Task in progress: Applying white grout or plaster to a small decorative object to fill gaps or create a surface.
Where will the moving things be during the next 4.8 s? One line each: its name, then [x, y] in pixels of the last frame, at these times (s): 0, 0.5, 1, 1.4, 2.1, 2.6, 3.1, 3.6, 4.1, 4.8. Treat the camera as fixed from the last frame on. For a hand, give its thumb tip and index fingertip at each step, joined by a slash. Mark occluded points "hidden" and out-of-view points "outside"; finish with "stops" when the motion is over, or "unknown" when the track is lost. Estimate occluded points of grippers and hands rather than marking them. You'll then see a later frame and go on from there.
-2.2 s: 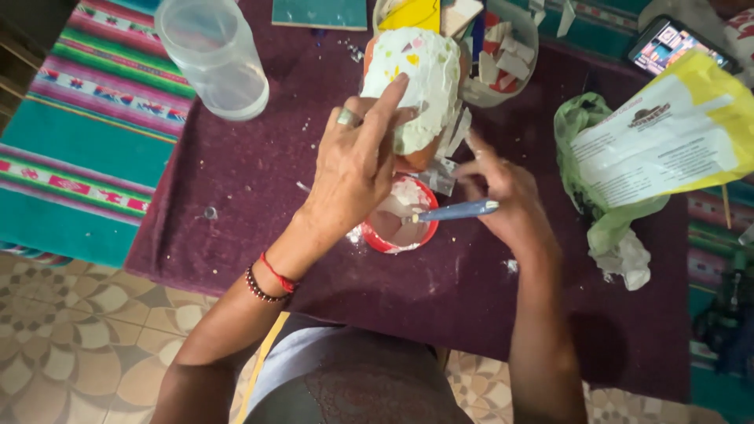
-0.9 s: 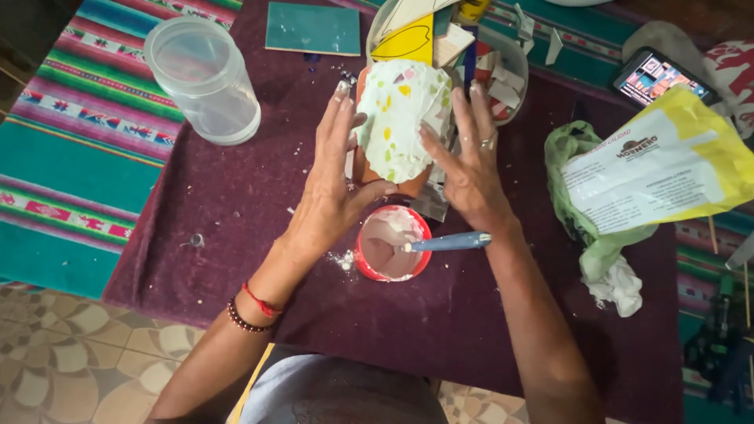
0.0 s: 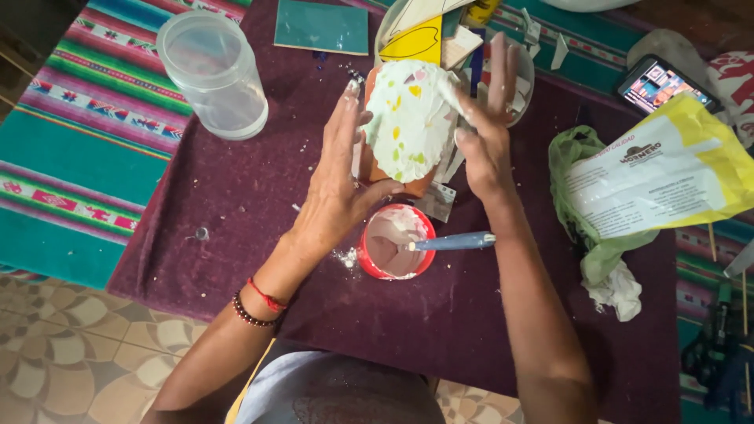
left hand: [403, 184]/[350, 103] [403, 180]/[381, 129] [404, 182]/[374, 127] [403, 183]/[355, 124] [405, 185]/[354, 112] [406, 184]/[350, 116] [415, 183]/[347, 101] [410, 188]/[347, 106] [411, 193]/[386, 135] [402, 185]/[375, 128]
right hand: [459, 126]/[447, 75] [452, 127]/[430, 78] [442, 141]/[409, 114] [423, 177]/[390, 162] [463, 150]/[450, 109] [440, 169]/[414, 142] [434, 183]/[401, 166] [416, 183]/[414, 193] [405, 215]/[414, 204] [429, 221]/[456, 196]

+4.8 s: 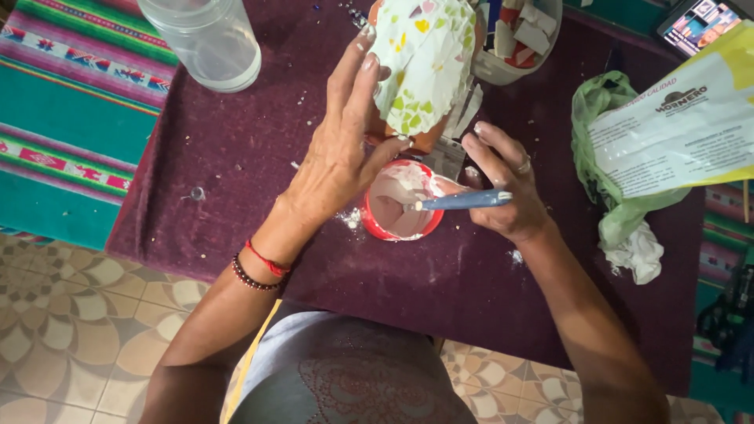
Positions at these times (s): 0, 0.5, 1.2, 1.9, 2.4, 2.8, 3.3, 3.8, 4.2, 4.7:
terracotta pot with grouted mosaic: [424, 71] [422, 67] [426, 66] [422, 65] [423, 65] [416, 67] stops
right hand: [436, 177]/[466, 147] [480, 126]/[468, 113] [444, 146]/[464, 83] [432, 155]/[426, 113] [423, 123]/[415, 119] [480, 56]/[454, 13] [461, 90]/[427, 48] [475, 19]/outside [463, 12]/[416, 1] [438, 43]/[403, 34]

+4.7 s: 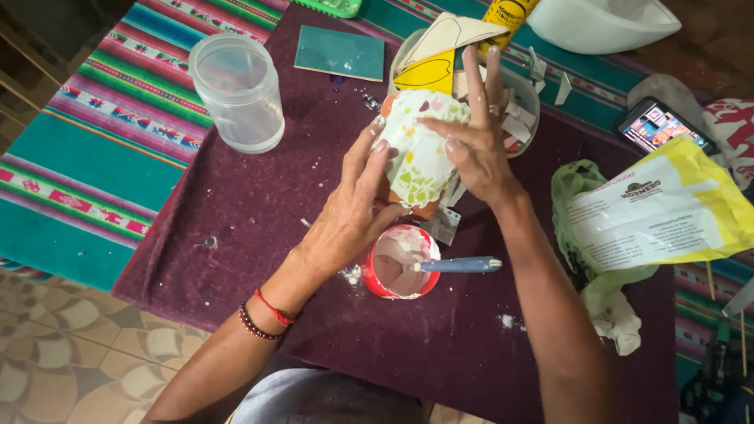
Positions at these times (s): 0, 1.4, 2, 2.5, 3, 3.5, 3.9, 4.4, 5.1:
left hand: [409, 207]/[384, 146] [408, 207]/[385, 147] [411, 206]/[384, 149] [411, 206]/[386, 150] [410, 205]/[385, 150] [415, 209]/[392, 156] [401, 238]/[406, 153] [401, 234]/[407, 154] [406, 231]/[403, 155]
right hand: [445, 135]/[414, 123] [447, 163]/[416, 153] [493, 150]/[452, 146] [451, 191]/[417, 176] [450, 209]/[416, 202] [420, 229]/[423, 221] [412, 247]/[414, 229] [425, 241]/[429, 238] [459, 211]/[461, 210]

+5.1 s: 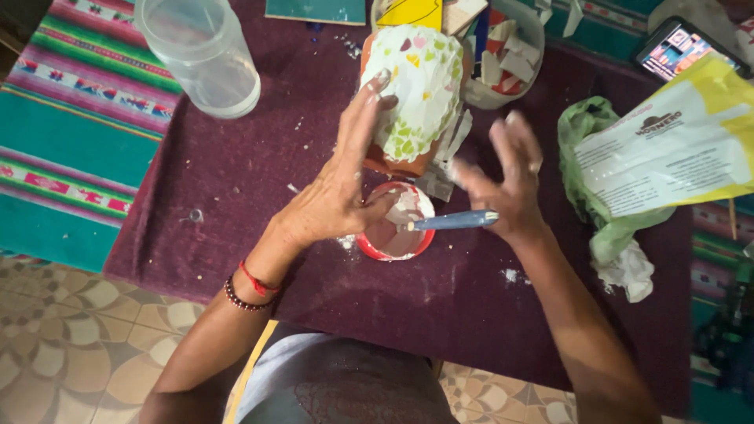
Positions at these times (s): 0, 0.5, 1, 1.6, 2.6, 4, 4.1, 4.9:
left hand: [393, 187]/[375, 99] [387, 161]/[357, 85] [384, 158]/[358, 84] [376, 156]/[358, 89] [383, 156]/[357, 82] [374, 154]/[348, 81] [374, 154]/[349, 83] [364, 150]/[349, 74]
right hand: [452, 162]/[454, 160] [485, 102]/[484, 43] [484, 102]/[465, 60] [490, 117]/[463, 80] [481, 139]/[468, 91] [476, 135]/[461, 87] [470, 133]/[465, 83] [479, 132]/[431, 103]

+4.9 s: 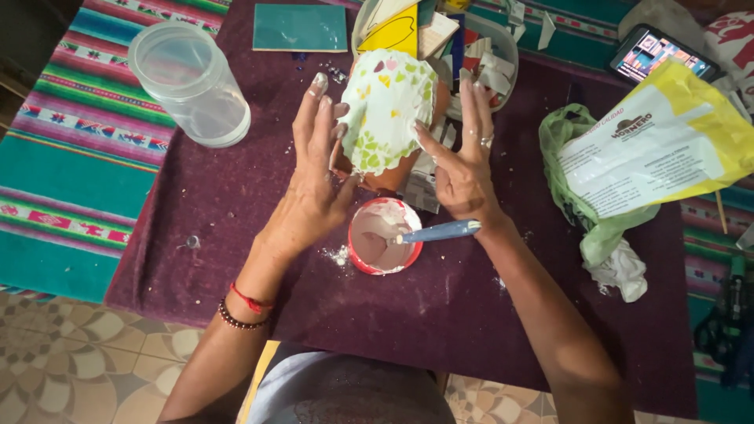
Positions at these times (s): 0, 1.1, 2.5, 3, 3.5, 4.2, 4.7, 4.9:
left hand: [350, 171]/[327, 103] [333, 172]/[314, 97] [346, 166]/[322, 104] [358, 176]/[321, 97] [360, 177]/[321, 100] [371, 173]/[334, 109] stops
right hand: [460, 145]/[411, 122] [450, 128]/[445, 71] [449, 134]/[427, 84] [433, 166]/[413, 121] [425, 182]/[414, 132] [412, 190]/[404, 142] [422, 179]/[408, 148] [426, 154]/[397, 137]

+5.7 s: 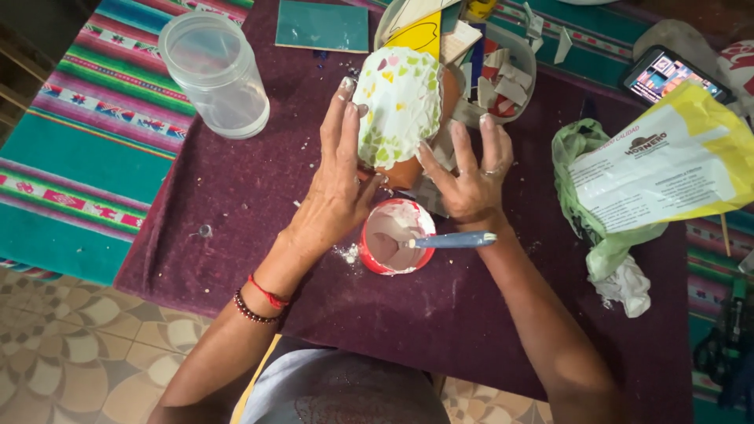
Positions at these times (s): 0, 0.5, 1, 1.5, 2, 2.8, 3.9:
right hand: [433, 153]/[416, 144] [399, 173]/[393, 167] [430, 165]/[413, 153] [468, 143]/[434, 121] [421, 156]/[400, 156] [435, 139]/[430, 83] [424, 166]/[397, 122]

